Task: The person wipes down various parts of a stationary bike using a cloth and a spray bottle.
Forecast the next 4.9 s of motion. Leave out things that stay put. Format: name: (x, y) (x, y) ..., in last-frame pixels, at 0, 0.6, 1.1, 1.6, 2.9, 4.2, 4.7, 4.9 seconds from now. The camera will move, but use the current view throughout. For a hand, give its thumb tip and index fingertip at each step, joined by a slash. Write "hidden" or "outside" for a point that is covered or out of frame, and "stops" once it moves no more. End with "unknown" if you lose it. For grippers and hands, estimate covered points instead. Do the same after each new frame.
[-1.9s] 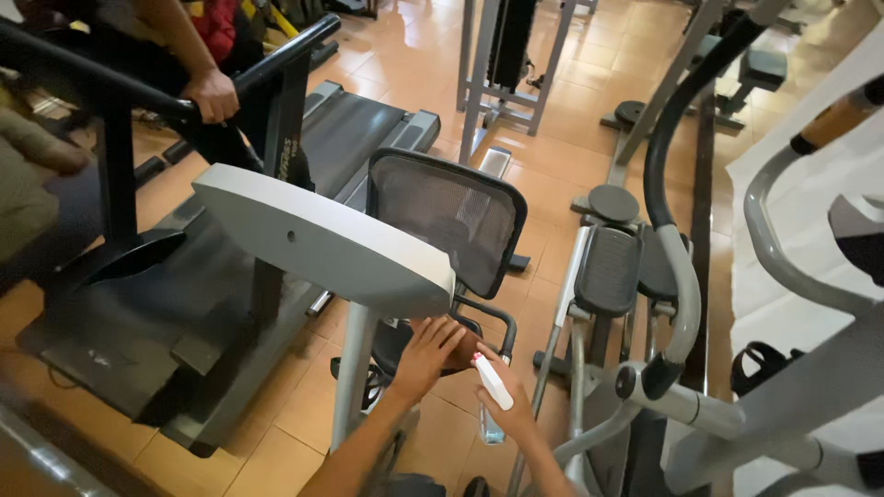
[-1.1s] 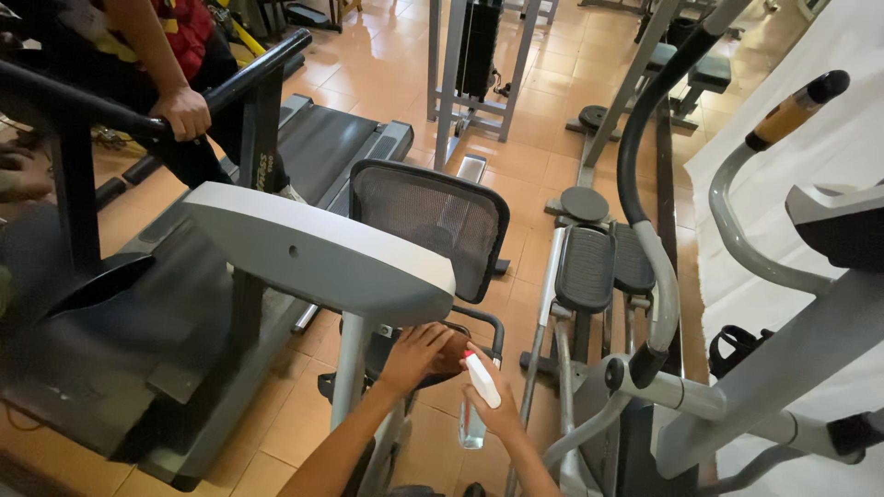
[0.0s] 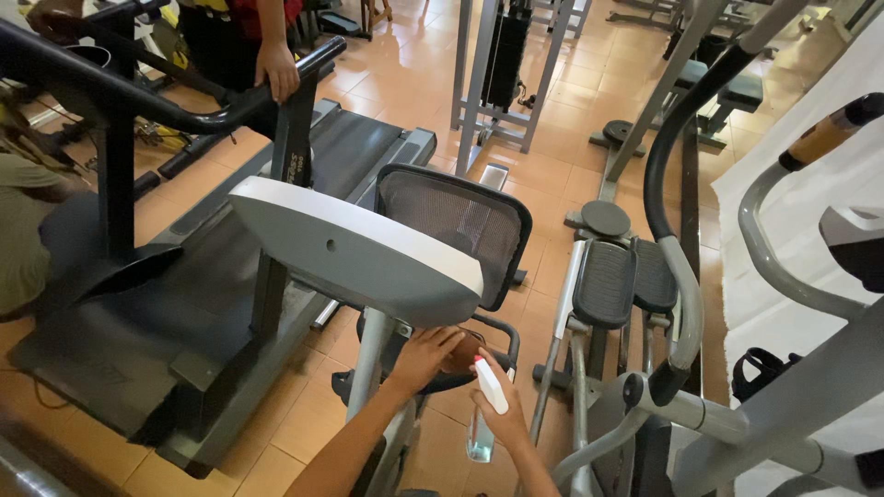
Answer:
brown cleaning cloth: (460, 352) (463, 353) (462, 354) (467, 355) (498, 356) (472, 351) (460, 351) (474, 362)
spray bottle with white and red trigger head: (485, 407) (489, 408) (489, 405) (493, 408) (510, 421) (498, 392) stops
left hand: (440, 355)/(461, 333) (442, 353)/(466, 336) (445, 351)/(465, 336) (454, 358)/(472, 338) (492, 376)/(494, 352) (471, 362)/(469, 328) (447, 356)/(453, 328) (481, 355)/(480, 334)
right hand: (471, 391)/(480, 351) (478, 392)/(480, 354) (476, 388)/(481, 350) (477, 390)/(477, 367) (493, 399)/(487, 384) (477, 356)/(486, 339) (473, 352)/(480, 334) (481, 354)/(492, 338)

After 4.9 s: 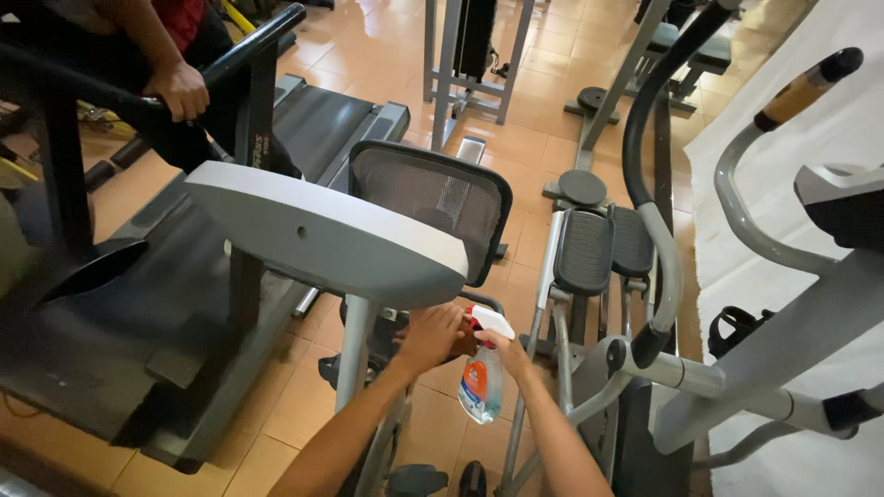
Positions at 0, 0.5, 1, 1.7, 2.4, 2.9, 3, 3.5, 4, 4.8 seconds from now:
brown cleaning cloth: (459, 340) (460, 338) (454, 332) (459, 335) (462, 334) (457, 334) (438, 331) (439, 333) (439, 333) (454, 336)
left hand: (465, 332)/(463, 311) (463, 333)/(459, 309) (444, 336)/(447, 310) (468, 346)/(471, 315) (457, 333)/(460, 319) (445, 329)/(459, 312) (428, 332)/(434, 310) (431, 336)/(440, 311) (435, 333)/(440, 312) (452, 338)/(462, 316)
right hand: (466, 332)/(476, 315) (467, 336)/(474, 321) (459, 324)/(462, 317) (468, 333)/(471, 330) (458, 330)/(458, 328) (461, 332)/(471, 322) stops

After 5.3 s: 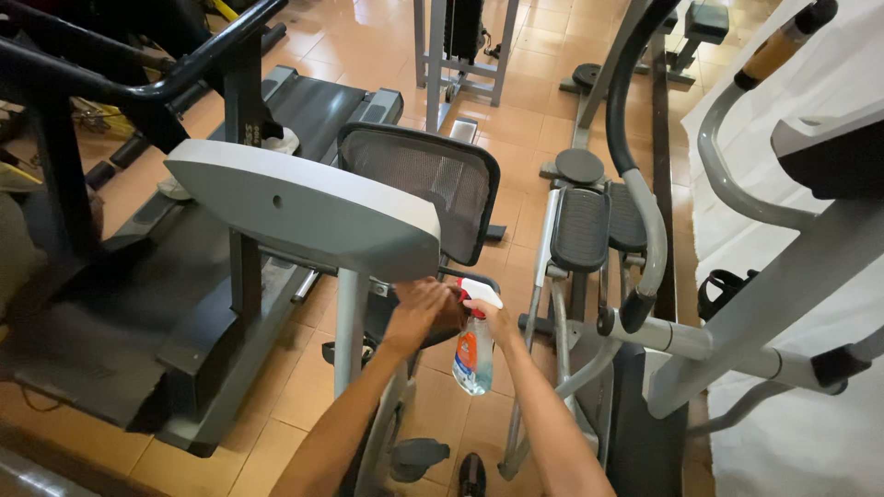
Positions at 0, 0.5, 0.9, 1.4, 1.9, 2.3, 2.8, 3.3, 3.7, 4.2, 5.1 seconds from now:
brown cleaning cloth: (443, 308) (442, 307) (436, 339) (426, 339) (411, 296) (408, 286) (401, 286) (396, 287) (396, 284) hidden hidden
spray bottle with white and red trigger head: (474, 341) (484, 334) (509, 398) (499, 406) (498, 409) (461, 381) (434, 324) (422, 325) (425, 324) (429, 324) (433, 324)
left hand: (439, 306)/(449, 291) (432, 303)/(440, 290) (416, 321)/(414, 333) (404, 325)/(410, 326) (402, 305)/(402, 304) (409, 296)/(400, 271) (391, 294)/(392, 288) (388, 299)/(390, 286) (385, 301)/(383, 294) (391, 296)/(388, 292) (394, 292)/(394, 288)
right hand: (449, 302)/(461, 293) (466, 298)/(472, 282) (480, 363)/(471, 345) (463, 375)/(464, 376) (478, 377)/(470, 361) (438, 353)/(432, 331) (414, 304)/(423, 278) (407, 316)/(415, 277) (405, 311)/(411, 276) (411, 314)/(415, 279) (411, 315)/(414, 282)

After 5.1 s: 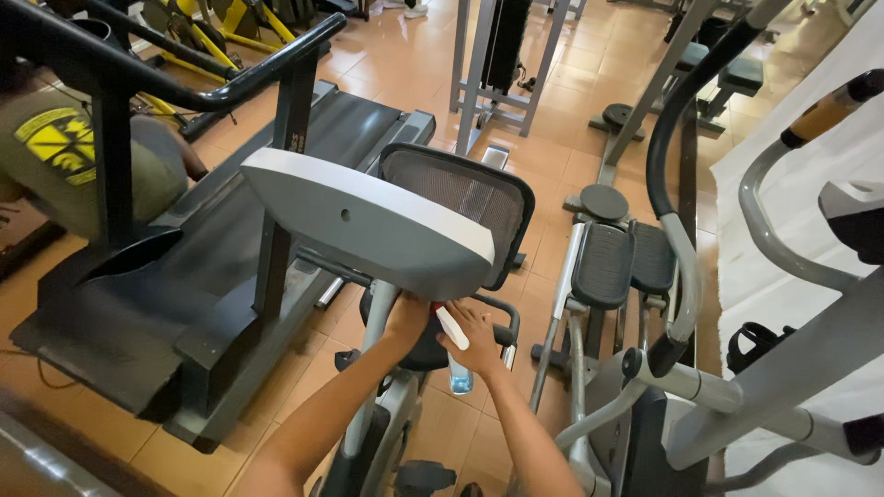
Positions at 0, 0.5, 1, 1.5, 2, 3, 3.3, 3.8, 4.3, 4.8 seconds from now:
brown cleaning cloth: hidden hidden hidden (421, 315) (355, 285) (364, 283) (362, 291) (366, 293) (361, 299) (352, 392)
spray bottle with white and red trigger head: (457, 347) (456, 346) (458, 347) (455, 346) (453, 347) (373, 367) (363, 357) (374, 360) (368, 355) (417, 442)
left hand: (418, 309)/(418, 305) (420, 312)/(419, 312) (421, 313)/(418, 313) (413, 319)/(418, 309) (348, 304)/(356, 275) (369, 293)/(376, 286) (371, 299)/(375, 288) (370, 302)/(378, 291) (360, 317)/(369, 287) (344, 395)/(352, 386)
right hand: (437, 335)/(443, 303) (436, 336)/(441, 307) (438, 337)/(442, 304) (435, 337)/(438, 311) (434, 335)/(437, 310) (354, 356)/(356, 321) (343, 345)/(339, 311) (359, 351)/(350, 324) (354, 351)/(347, 320) (403, 426)/(401, 414)

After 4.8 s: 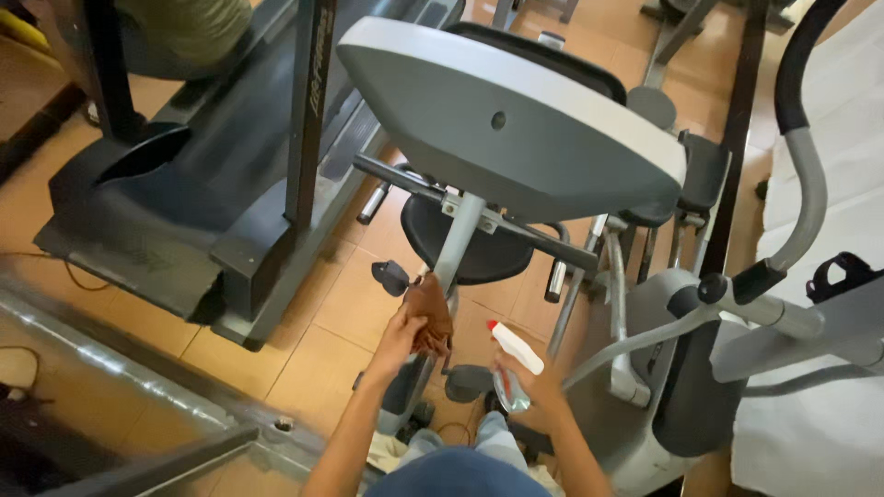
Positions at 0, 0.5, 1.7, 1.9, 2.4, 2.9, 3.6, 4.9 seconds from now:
brown cleaning cloth: (430, 313) (429, 378) (429, 378) (440, 370) (462, 368) (476, 378) (497, 395) (398, 410)
spray bottle with white and red trigger head: (512, 367) (492, 413) (514, 391) (513, 399) (515, 396) (524, 409) (560, 416) (511, 423)
left hand: (423, 317)/(429, 307) (427, 361)/(417, 376) (426, 359)/(423, 378) (424, 370)/(429, 348) (459, 377)/(448, 355) (468, 373)/(477, 359) (483, 400)/(490, 388) (387, 409)/(399, 401)
right hand: (498, 352)/(491, 339) (474, 417)/(464, 398) (498, 388)/(485, 373) (498, 398)/(486, 380) (496, 394)/(489, 380) (508, 407)/(504, 402) (542, 422)/(537, 414) (492, 417)/(487, 405)

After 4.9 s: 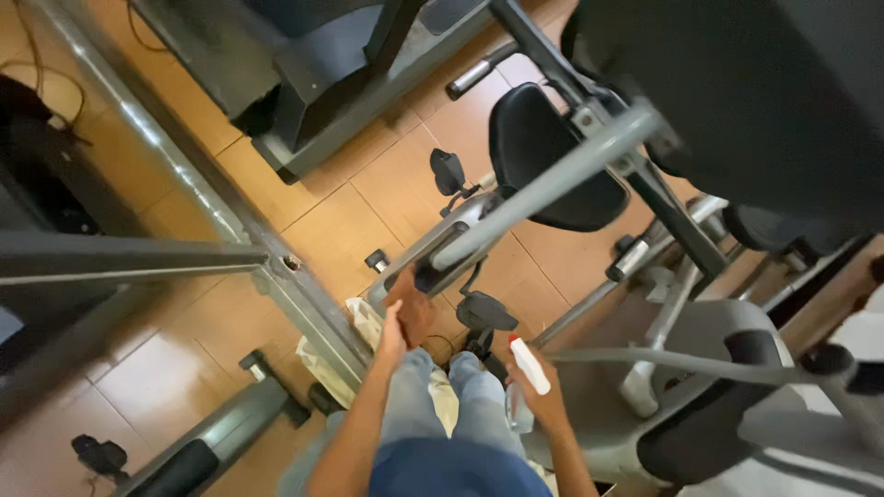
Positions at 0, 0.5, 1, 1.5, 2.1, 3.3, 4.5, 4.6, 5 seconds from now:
brown cleaning cloth: (410, 306) (437, 266) (421, 264) (417, 270) (417, 268) (432, 259) (412, 269) (406, 269) (423, 263)
spray bottle with white and red trigger head: (525, 381) (471, 337) (464, 323) (466, 331) (457, 323) (457, 322) (462, 316) stops
left hand: (401, 301)/(414, 298) (443, 282)/(438, 259) (420, 283)/(426, 259) (439, 289)/(421, 263) (426, 288)/(419, 258) (456, 273)/(446, 247) (416, 283)/(416, 266) (414, 281)/(407, 263) (448, 270)/(436, 252)
right hand: (508, 366)/(507, 351) (459, 329)/(452, 319) (451, 318)/(446, 307) (452, 326)/(446, 319) (445, 319)/(439, 309) (444, 319)/(438, 309) (450, 311)/(446, 302) stops

